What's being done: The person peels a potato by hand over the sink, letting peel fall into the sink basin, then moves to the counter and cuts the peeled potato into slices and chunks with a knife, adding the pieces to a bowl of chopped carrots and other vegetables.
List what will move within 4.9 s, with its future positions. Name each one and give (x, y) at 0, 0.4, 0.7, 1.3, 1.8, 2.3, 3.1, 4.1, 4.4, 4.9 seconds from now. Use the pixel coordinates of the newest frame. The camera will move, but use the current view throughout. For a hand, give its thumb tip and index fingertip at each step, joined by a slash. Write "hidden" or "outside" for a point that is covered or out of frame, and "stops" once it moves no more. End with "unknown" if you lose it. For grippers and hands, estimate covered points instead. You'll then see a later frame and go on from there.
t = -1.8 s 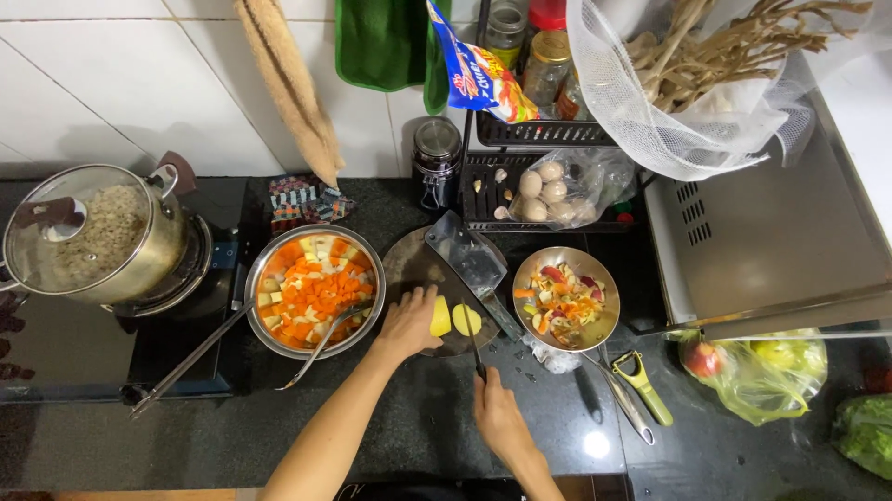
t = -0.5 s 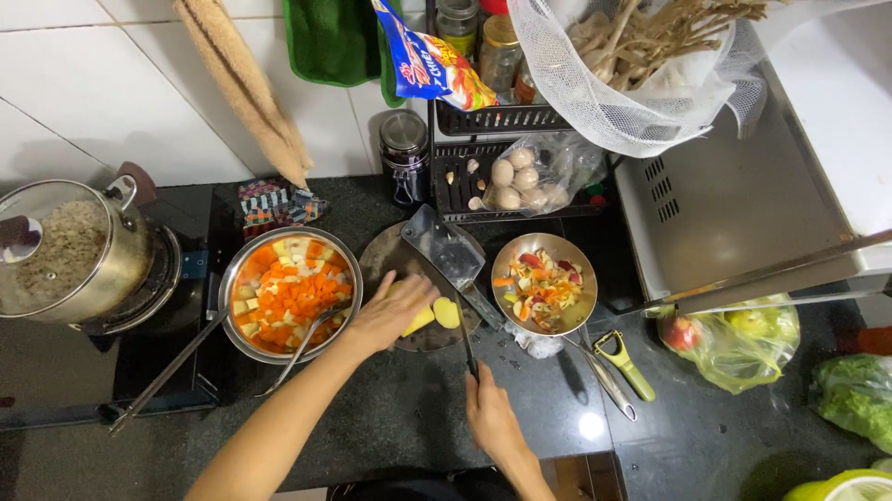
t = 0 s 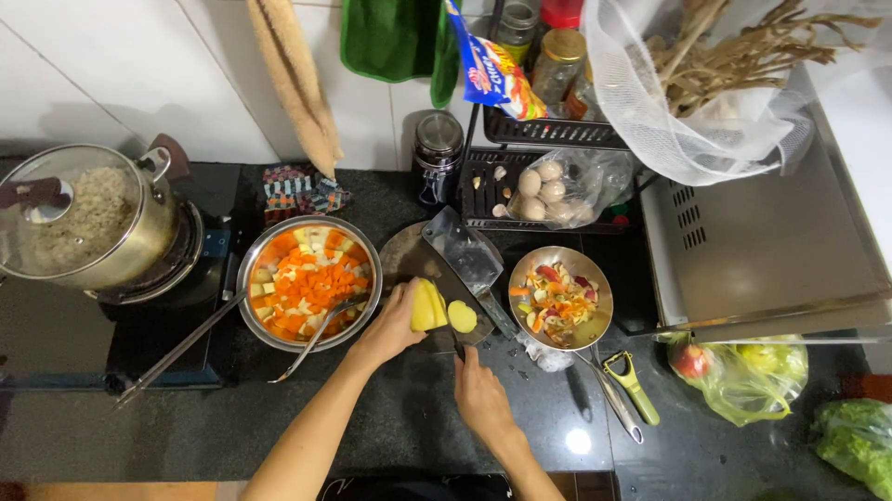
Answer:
peeled yellow potato: (425, 306) (430, 301) (419, 287) (423, 298) (425, 293) (425, 299) (422, 299) (420, 290) stops
small black-handled knife: (453, 334) (483, 326) (479, 324) (482, 315) (487, 320) (470, 323) (440, 321) (435, 313) (434, 315) (432, 320)
left hand: (424, 339)/(420, 275) (430, 330)/(435, 277) (432, 292)/(415, 267) (420, 331)/(433, 280) (439, 313)/(436, 264) (427, 326)/(436, 288) (419, 318)/(411, 286) (412, 305)/(408, 279) (410, 307)/(408, 281) (417, 312)/(417, 283)
right hand: (457, 363)/(465, 354) (482, 360)/(485, 358) (479, 354)/(475, 352) (474, 348)/(469, 348) (477, 354)/(473, 353) (465, 354)/(461, 352) (445, 354)/(462, 333) (442, 348)/(451, 344) (441, 340)/(455, 331) (435, 339)/(445, 333)

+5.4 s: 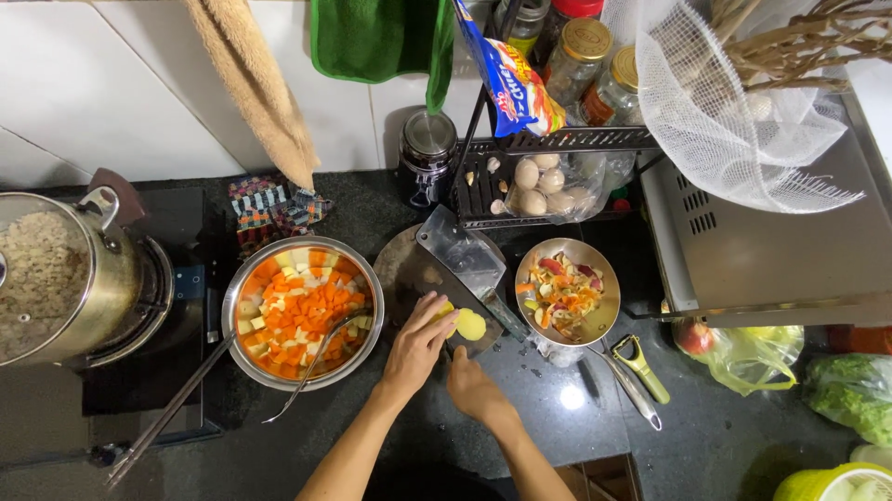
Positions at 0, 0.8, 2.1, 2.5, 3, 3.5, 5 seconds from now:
small black-handled knife: (447, 349) (449, 348) (473, 340) (463, 349) (458, 346) (455, 340) (458, 346)
left hand: (447, 330)/(458, 311) (455, 318)/(461, 301) (440, 332)/(437, 314) (438, 339)/(441, 321) (436, 340)/(444, 321) (434, 335)/(441, 317) (452, 333)/(459, 308)
right hand: (452, 365)/(458, 361) (451, 377)/(465, 364) (477, 378)/(489, 361) (475, 382)/(484, 369) (473, 380)/(478, 366) (466, 371)/(469, 349) (466, 372)/(475, 371)

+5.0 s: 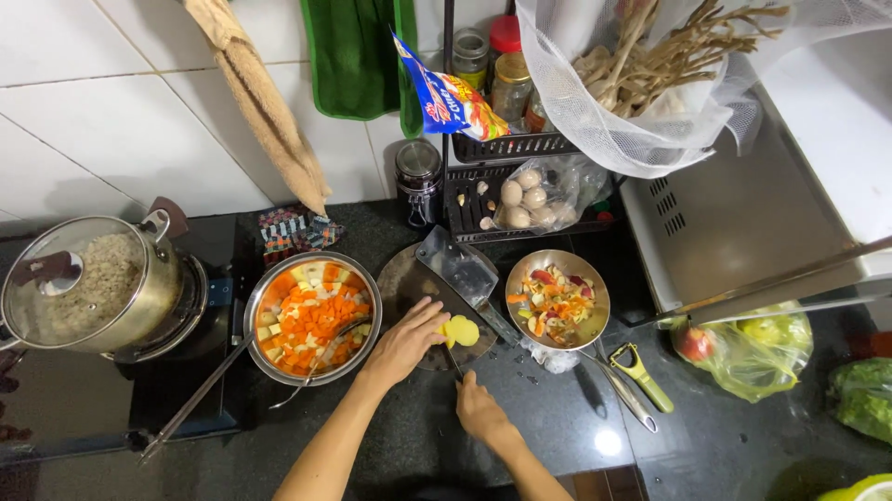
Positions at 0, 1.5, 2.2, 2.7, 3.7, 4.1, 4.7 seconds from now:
peeled yellow potato: (442, 330) (428, 330) (424, 333) (424, 331) (436, 333) (437, 334) (417, 332)
small black-handled knife: (452, 359) (438, 349) (437, 354) (433, 359) (438, 373) (445, 379) (464, 386)
left hand: (438, 338)/(444, 315) (404, 365)/(417, 330) (403, 367)/(419, 333) (423, 342)/(422, 317) (454, 349)/(455, 333) (447, 355)/(452, 328) (389, 360)/(381, 319)
right hand: (459, 384)/(469, 384) (451, 384)/(461, 371) (446, 378)/(452, 375) (438, 383)/(446, 369) (440, 395)/(451, 395) (450, 408)/(462, 401) (479, 439)/(489, 420)

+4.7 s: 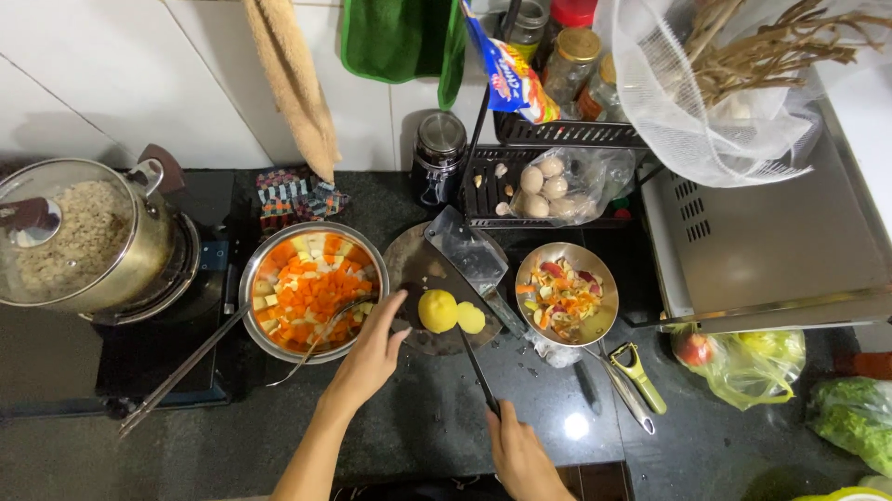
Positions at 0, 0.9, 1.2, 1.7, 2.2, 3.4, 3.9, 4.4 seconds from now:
peeled yellow potato: (438, 310) (445, 310) (444, 311) (444, 312) (447, 313) (457, 313) (451, 306) (447, 307)
small black-handled knife: (477, 369) (450, 329) (449, 330) (447, 334) (447, 343) (449, 355) (450, 361) (446, 352)
left hand: (406, 335)/(403, 293) (420, 344)/(427, 312) (422, 337)/(423, 310) (423, 341)/(426, 311) (423, 344)/(429, 313) (472, 332)/(476, 307) (469, 331)/(468, 302) (446, 345)/(467, 307)
right hand: (487, 423)/(498, 405) (462, 366)/(475, 354) (459, 369)/(475, 352) (454, 370)/(464, 370) (452, 375)/(460, 372) (447, 376)/(458, 360) (456, 392)/(470, 382) (449, 370)/(460, 364)

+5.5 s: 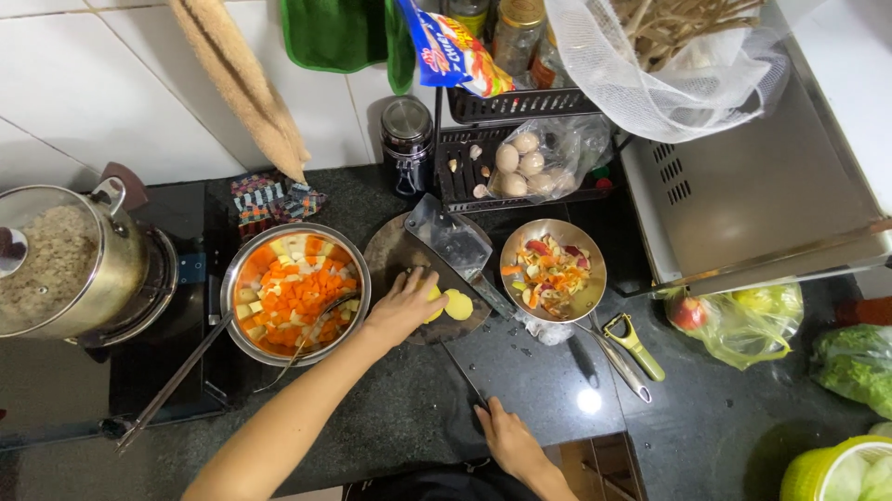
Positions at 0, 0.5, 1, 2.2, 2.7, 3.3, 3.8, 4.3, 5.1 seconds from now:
peeled yellow potato: (428, 303) (417, 293) (420, 287) (418, 319) (417, 320) (419, 310) (428, 301) (426, 303) (428, 309)
small black-handled knife: (467, 380) (479, 379) (483, 372) (460, 289) (460, 287) (461, 294) (463, 297) (474, 322) (452, 331)
left hand: (403, 315)/(445, 294) (403, 308)/(428, 289) (435, 311)/(410, 264) (414, 301)/(421, 294) (413, 300)/(425, 299) (436, 332)/(431, 308) (433, 338)/(416, 266) (414, 328)/(412, 275) (414, 337)/(417, 290)
right hand: (479, 413)/(489, 410) (489, 412)/(492, 416) (490, 405)/(490, 413) (435, 331)/(445, 331) (430, 330)/(444, 328) (426, 327)/(435, 329) (428, 326)/(439, 326) (444, 355)/(452, 350) (460, 372)/(469, 370)

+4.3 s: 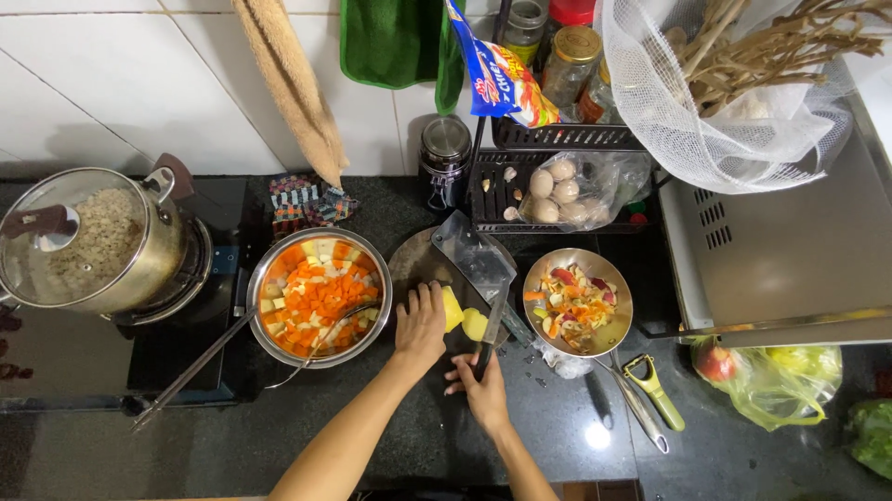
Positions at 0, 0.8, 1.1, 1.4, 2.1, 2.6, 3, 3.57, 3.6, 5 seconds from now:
small black-handled knife: (492, 330) (471, 338) (467, 342) (465, 341) (458, 331) (462, 341) (465, 324) (459, 320) (459, 320) (457, 335)
right hand: (461, 361)/(470, 357) (477, 380)/(486, 378) (471, 380)/(480, 372) (469, 380)/(481, 365) (455, 348)/(465, 346) (460, 361)/(468, 362) (464, 348)/(467, 357) (463, 350)/(475, 354) (463, 351)/(476, 352) (456, 361)/(468, 365)

